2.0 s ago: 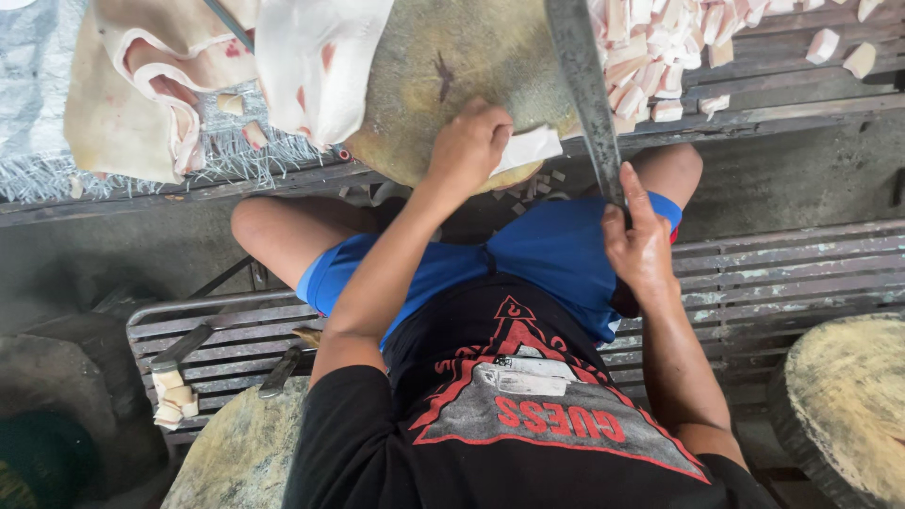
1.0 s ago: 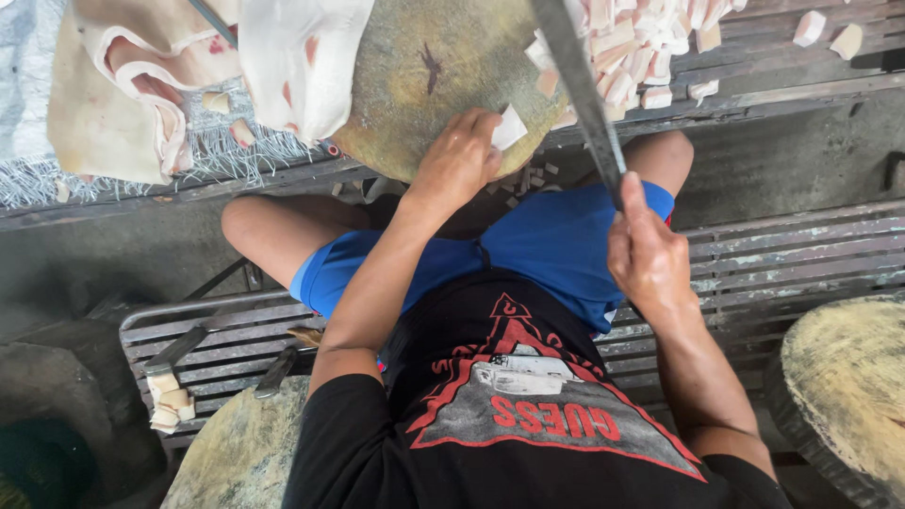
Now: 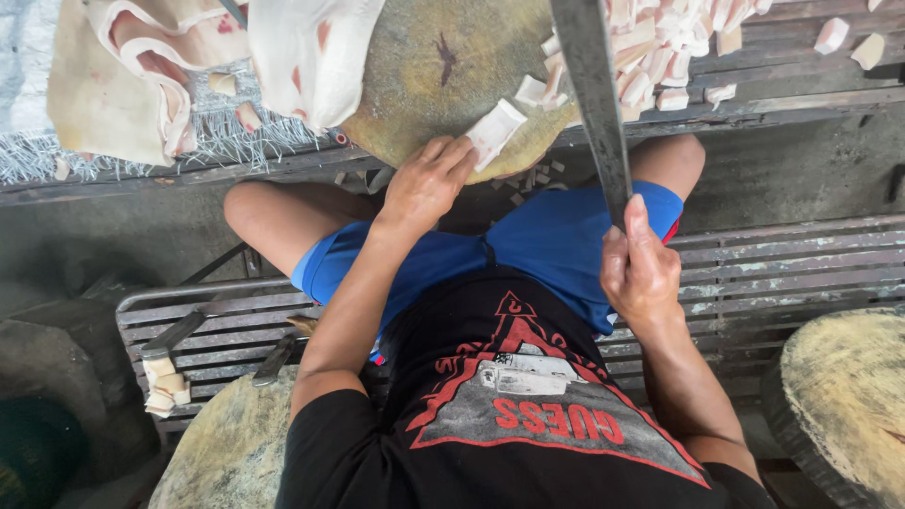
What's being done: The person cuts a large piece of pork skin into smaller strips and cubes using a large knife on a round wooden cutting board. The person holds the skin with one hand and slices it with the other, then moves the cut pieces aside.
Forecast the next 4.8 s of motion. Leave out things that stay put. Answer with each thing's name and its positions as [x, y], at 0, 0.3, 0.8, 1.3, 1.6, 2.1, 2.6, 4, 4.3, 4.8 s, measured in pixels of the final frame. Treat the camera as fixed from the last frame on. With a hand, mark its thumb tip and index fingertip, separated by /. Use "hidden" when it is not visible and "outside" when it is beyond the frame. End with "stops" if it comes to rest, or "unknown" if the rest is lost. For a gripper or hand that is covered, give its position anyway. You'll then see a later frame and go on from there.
large knife: [600, 113] [523, 108] [531, 109] [529, 113] [512, 161] [626, 75] [604, 101] [553, 167] [540, 119] [502, 114]
white pork skin sheet with red marks: [311, 54] [311, 54] [311, 54] [311, 54] [311, 54] [300, 13] [432, 95] [421, 107] [415, 128] [426, 148]
left hand: [457, 178]/[469, 153] [458, 166]/[471, 142] [463, 166]/[472, 146] [459, 159]/[463, 148] [412, 129]/[391, 99] [317, 60]/[305, 30] [453, 175]/[459, 156] [411, 159]/[357, 119] [399, 176]/[365, 138] [425, 203]/[396, 172]
right hand: [612, 228]/[628, 192] [590, 230]/[590, 187] [594, 235]/[598, 194] [592, 237]/[591, 194] [597, 247]/[585, 204] [647, 175]/[659, 129] [628, 213]/[644, 171] [601, 236]/[601, 198] [593, 239]/[594, 195] [567, 223]/[566, 178]

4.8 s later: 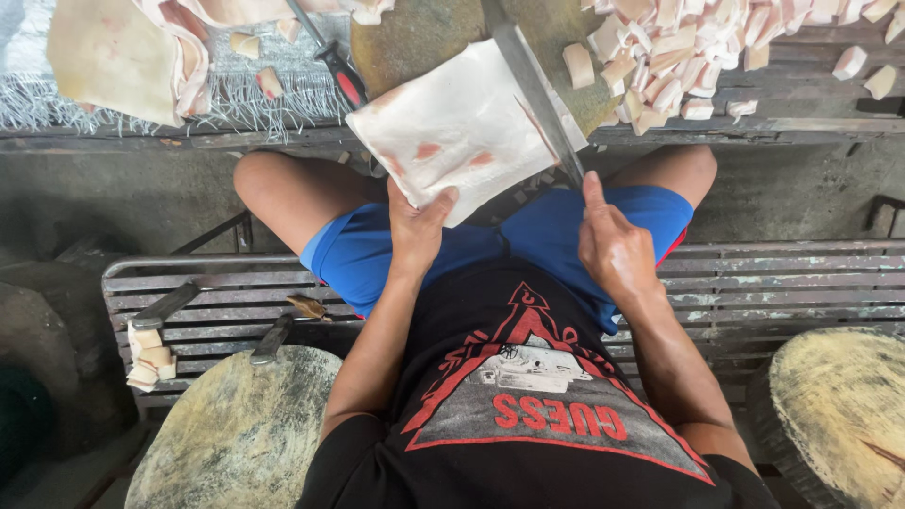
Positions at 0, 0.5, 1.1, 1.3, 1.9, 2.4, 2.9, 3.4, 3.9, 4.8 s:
large knife: [539, 102] [538, 113] [558, 128] [526, 55] [666, 96] [649, 91] [642, 91] [601, 94] [579, 92] [535, 99]
white pork skin sheet with red marks: [460, 130] [454, 132] [456, 108] [467, 124] [466, 77] [479, 63] [479, 63] [486, 57] [479, 57] [469, 124]
pork skin strip: hidden [578, 75] [578, 75] [578, 75] [578, 75] [604, 91] outside hidden hidden hidden
left hand: [452, 187]/[423, 153] [451, 185]/[421, 145] [430, 118]/[413, 98] [454, 162]/[438, 141] [448, 108]/[411, 59] [545, 61]/[560, 43] outside [466, 114]/[417, 80] [472, 101]/[436, 66] [469, 167]/[436, 143]
right hand: [592, 218]/[599, 172] [589, 225]/[592, 179] [603, 231]/[603, 182] [568, 169]/[574, 113] [652, 201]/[683, 152] [640, 200]/[668, 154] [635, 203]/[663, 159] [619, 211]/[638, 168] [628, 215]/[641, 168] [592, 218]/[595, 171]

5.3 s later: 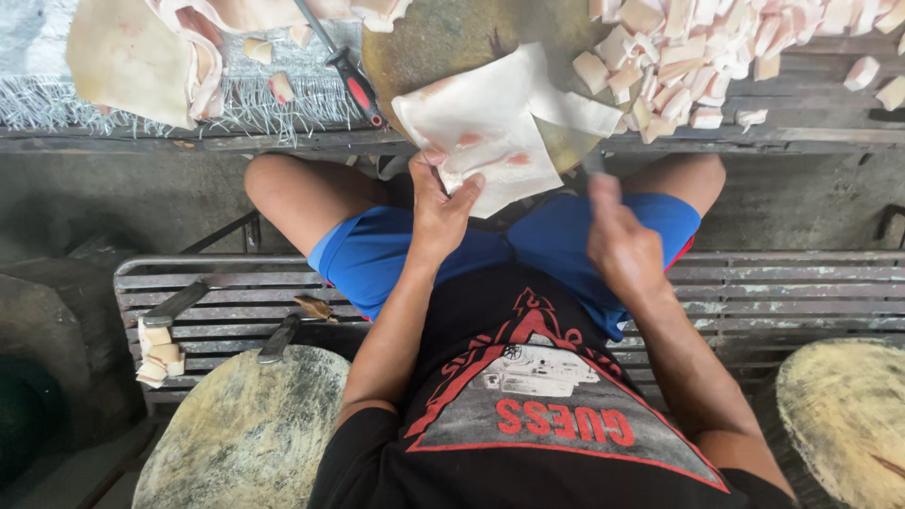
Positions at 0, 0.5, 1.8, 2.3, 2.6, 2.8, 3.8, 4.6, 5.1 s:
large knife: [573, 127] [611, 104] [664, 116] [607, 87] [607, 88] [641, 101] [714, 101] [570, 85] [638, 96]
white pork skin sheet with red marks: [474, 134] [486, 135] [500, 101] [500, 101] [500, 101] [500, 101] [529, 77] [520, 85] [525, 93]
pork skin strip: [568, 105] [567, 104] [589, 118] hidden hidden hidden hidden hidden hidden
left hand: [479, 181]/[446, 158] [487, 183]/[454, 163] [549, 91]/[557, 67] unknown
right hand: [607, 225]/[616, 180] [634, 222]/[660, 181] [656, 199]/[687, 151] [618, 166]/[634, 111] [622, 172]/[637, 116] [660, 214]/[676, 169] [695, 181]/[736, 137] [607, 208]/[614, 159] [649, 205]/[680, 167]

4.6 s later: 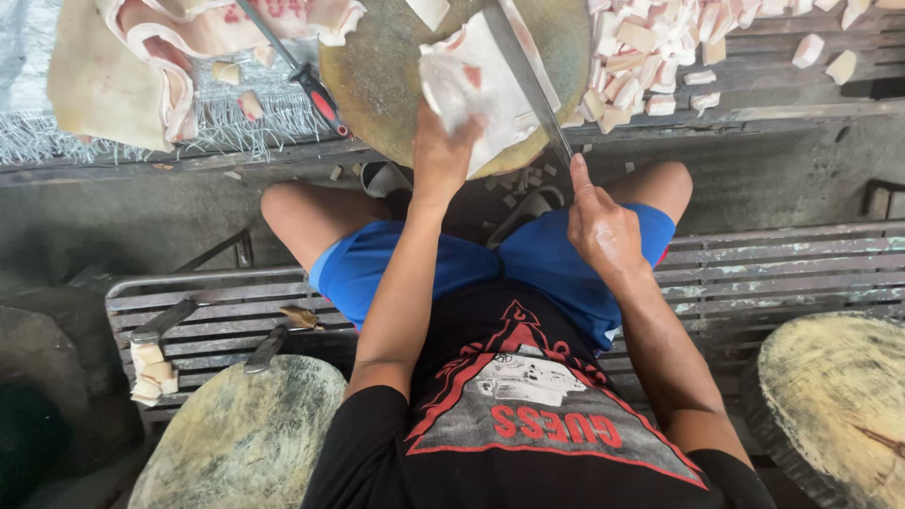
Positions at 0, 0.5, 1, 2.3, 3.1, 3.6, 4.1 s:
large knife: [532, 85] [592, 92] [532, 103] [570, 99] [519, 115] [562, 105] [529, 96]
white pork skin sheet with red marks: [484, 88] [490, 95] [486, 113] [484, 101] [487, 106] [473, 129] [467, 136]
left hand: [478, 122]/[443, 89] [481, 134]/[442, 87] [482, 141]/[465, 102] [484, 130]/[477, 103] [478, 144]/[469, 127] [473, 161]/[466, 137] [459, 159]/[451, 122]
right hand: [579, 203]/[580, 155] [613, 199]/[638, 160] [579, 201]/[581, 153] [597, 208]/[610, 162] [585, 228]/[578, 185] [598, 218]/[610, 181] [582, 197]/[583, 150]

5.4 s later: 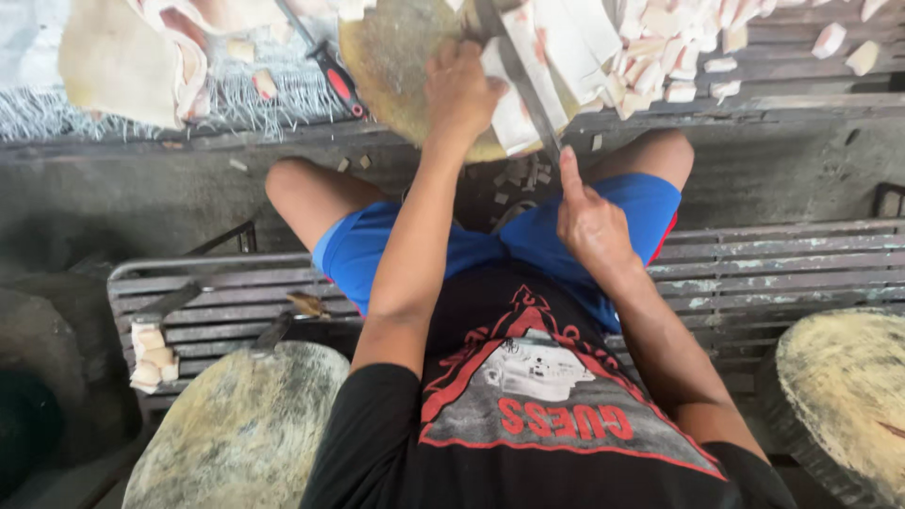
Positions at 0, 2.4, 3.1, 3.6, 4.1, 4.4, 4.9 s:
large knife: [523, 85] [629, 87] [604, 83] [654, 83] [685, 76] [647, 71] [667, 78]
pork skin strip: hidden hidden hidden [569, 87] [573, 78] [547, 92] [547, 94]
left hand: [500, 81]/[476, 43] outside unknown
right hand: [567, 201]/[571, 146] [623, 186]/[650, 143] [606, 175]/[627, 129] [648, 196]/[680, 143] [660, 182]/[692, 138] [658, 193]/[684, 143] [659, 195]/[689, 145]

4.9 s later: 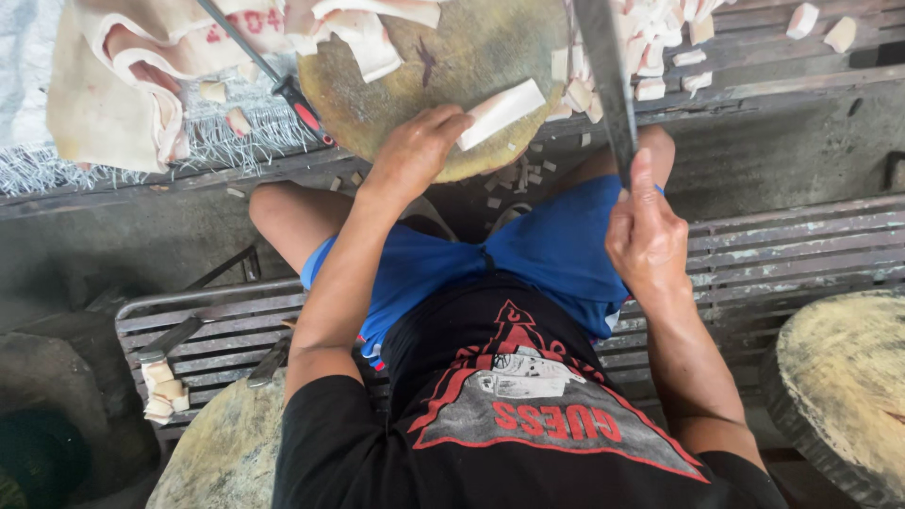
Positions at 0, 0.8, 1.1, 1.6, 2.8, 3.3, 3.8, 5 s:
large knife: [611, 88] [573, 92] [506, 99] [498, 94] [670, 27] [639, 67] [585, 87] [597, 94]
pork skin strip: [369, 45] [369, 45] [369, 45] [369, 45] [369, 48] [404, 27] [509, 102] [501, 109]
left hand: [445, 142]/[466, 120] [451, 137]/[473, 119] [454, 135]/[475, 117] [458, 133]/[471, 117] [354, 25]/outside outside [479, 118]/[474, 103] [466, 127]/[467, 112]
right hand: [622, 202]/[639, 153] [609, 212]/[618, 167] [582, 222]/[579, 171] [578, 220]/[571, 172] [677, 97]/[693, 47] [646, 140]/[666, 88] [612, 189]/[625, 141] [607, 209]/[621, 164]

